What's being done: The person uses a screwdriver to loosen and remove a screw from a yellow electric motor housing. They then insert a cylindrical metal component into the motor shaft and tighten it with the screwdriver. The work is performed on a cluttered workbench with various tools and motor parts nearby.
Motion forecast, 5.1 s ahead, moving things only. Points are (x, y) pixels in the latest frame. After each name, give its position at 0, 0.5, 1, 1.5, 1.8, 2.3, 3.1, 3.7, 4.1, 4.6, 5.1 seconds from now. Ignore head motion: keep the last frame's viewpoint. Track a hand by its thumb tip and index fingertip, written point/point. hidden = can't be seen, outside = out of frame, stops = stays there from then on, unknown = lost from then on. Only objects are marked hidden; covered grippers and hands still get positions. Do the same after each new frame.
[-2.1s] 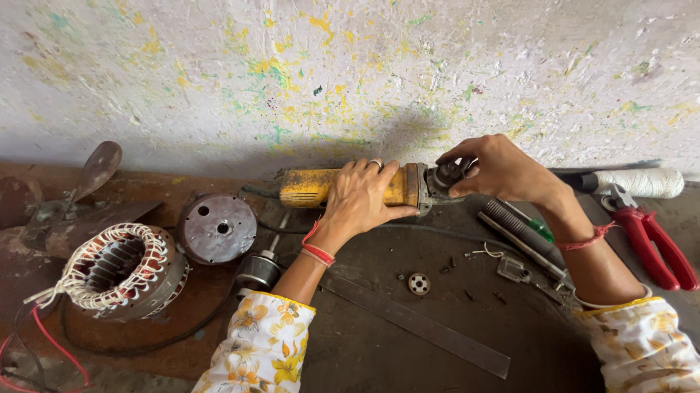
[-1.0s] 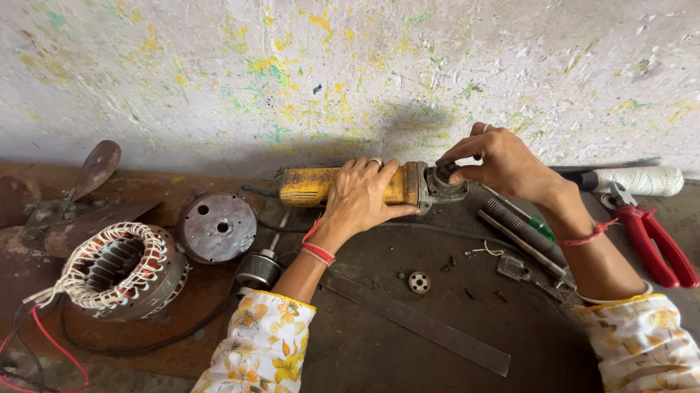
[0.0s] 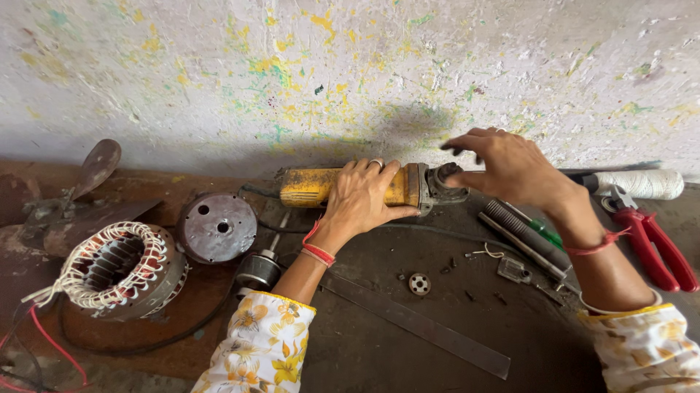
right hand: (447, 183)/(446, 154) (448, 180)/(440, 164) (450, 176)/(457, 159) (430, 172)/(464, 167) (449, 164)/(466, 160) (430, 180)/(470, 174) (448, 214)/(436, 155) (449, 214)/(435, 153) (452, 213)/(433, 156) (483, 182)/(481, 152) (468, 272)/(453, 256)

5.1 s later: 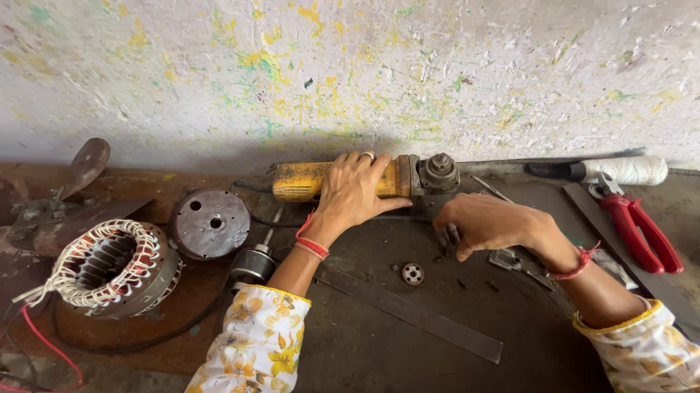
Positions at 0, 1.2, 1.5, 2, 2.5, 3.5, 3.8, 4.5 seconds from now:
small dark screw: (447, 250) (458, 180) (456, 180) (457, 180) (455, 181) hidden hidden hidden
right hand: (460, 261)/(446, 246) (468, 185)/(463, 173) (465, 184)/(462, 173) (466, 181)/(461, 170) (461, 182)/(461, 172) (453, 190)/(464, 173) (452, 188)/(470, 176) (452, 195)/(467, 175)

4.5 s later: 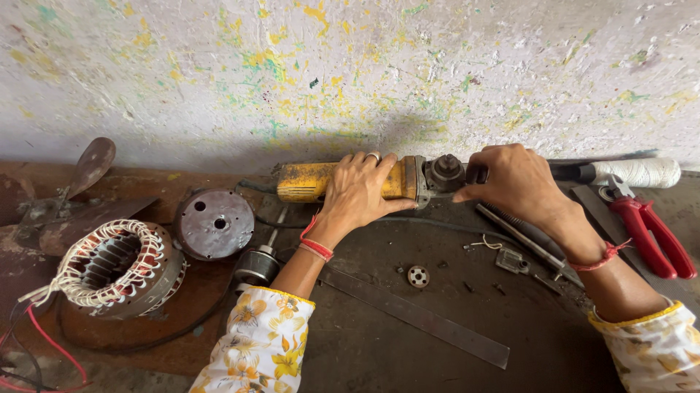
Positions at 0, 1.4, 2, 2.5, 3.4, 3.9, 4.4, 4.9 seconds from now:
right hand: (458, 196)/(473, 176) (451, 183)/(424, 171) (450, 189)/(418, 169) (446, 187)/(416, 160) (435, 194)/(412, 160) (439, 186)/(416, 162) (446, 188)/(419, 166) (445, 189)/(420, 172)

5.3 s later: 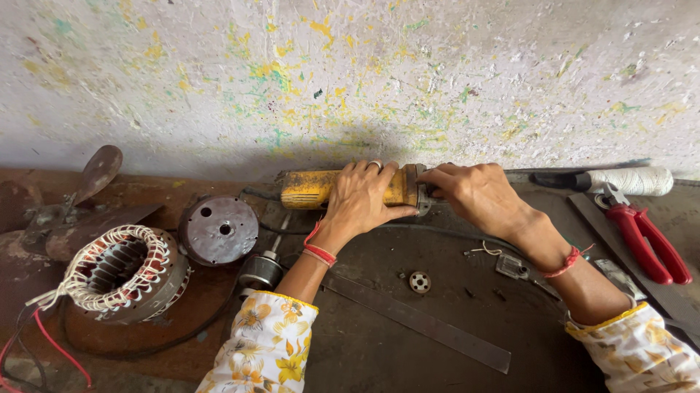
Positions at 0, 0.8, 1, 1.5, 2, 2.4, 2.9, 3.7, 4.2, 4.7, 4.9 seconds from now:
right hand: (447, 195)/(422, 176) (436, 192)/(438, 184) (443, 192)/(440, 186) (440, 193)/(437, 182) (442, 193)/(436, 183) (436, 195)/(436, 181) (435, 199)/(445, 181) (585, 170)/(590, 177) (601, 224)/(620, 190) (636, 230)/(651, 206) (649, 239)/(663, 216)

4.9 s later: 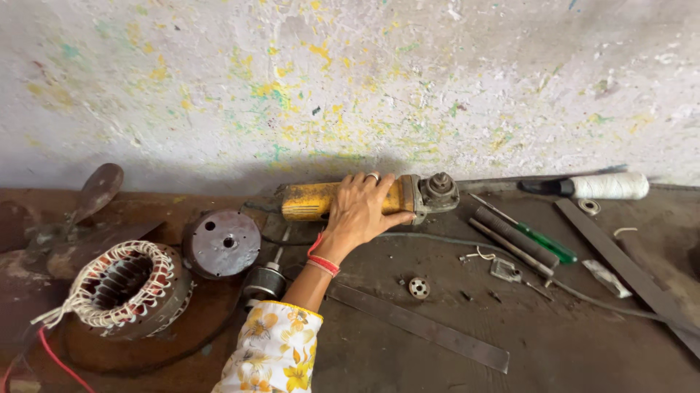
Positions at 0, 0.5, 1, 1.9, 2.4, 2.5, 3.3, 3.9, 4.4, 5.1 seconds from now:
small dark screw: (466, 296) (466, 296) (463, 254) (457, 184) (455, 183) (455, 183) hidden hidden hidden hidden
left hand: (411, 217)/(390, 175) (413, 222)/(391, 179) (412, 223)/(390, 178) (413, 214)/(391, 179) (413, 216)/(392, 178) (413, 216)/(391, 180) (411, 216)/(390, 181) (413, 215)/(391, 180) (412, 216)/(389, 179) (487, 386)/(498, 378)
right hand: (636, 248)/(648, 226) (530, 278)/(523, 257) (467, 314)/(469, 293) (461, 182)/(456, 173) (458, 179)/(452, 171) (458, 180)/(452, 174) (459, 177)/(450, 169) (460, 179)/(452, 176) stops

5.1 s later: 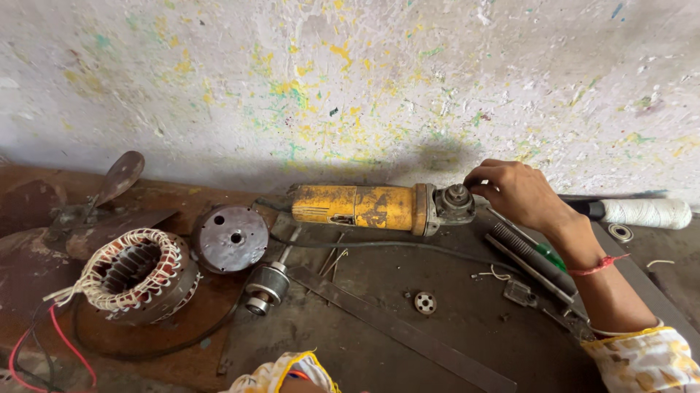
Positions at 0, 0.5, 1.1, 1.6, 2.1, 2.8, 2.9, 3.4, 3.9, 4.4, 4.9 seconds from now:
right hand: (477, 189)/(469, 185) (478, 191)/(468, 184) (472, 192)/(468, 184) (480, 189)/(468, 182) (474, 188)/(468, 183) (474, 189)/(468, 181) (473, 189)/(470, 180) (491, 282)/(480, 274) (495, 297)/(486, 294) (444, 178)/(436, 168) (440, 184)/(432, 172)

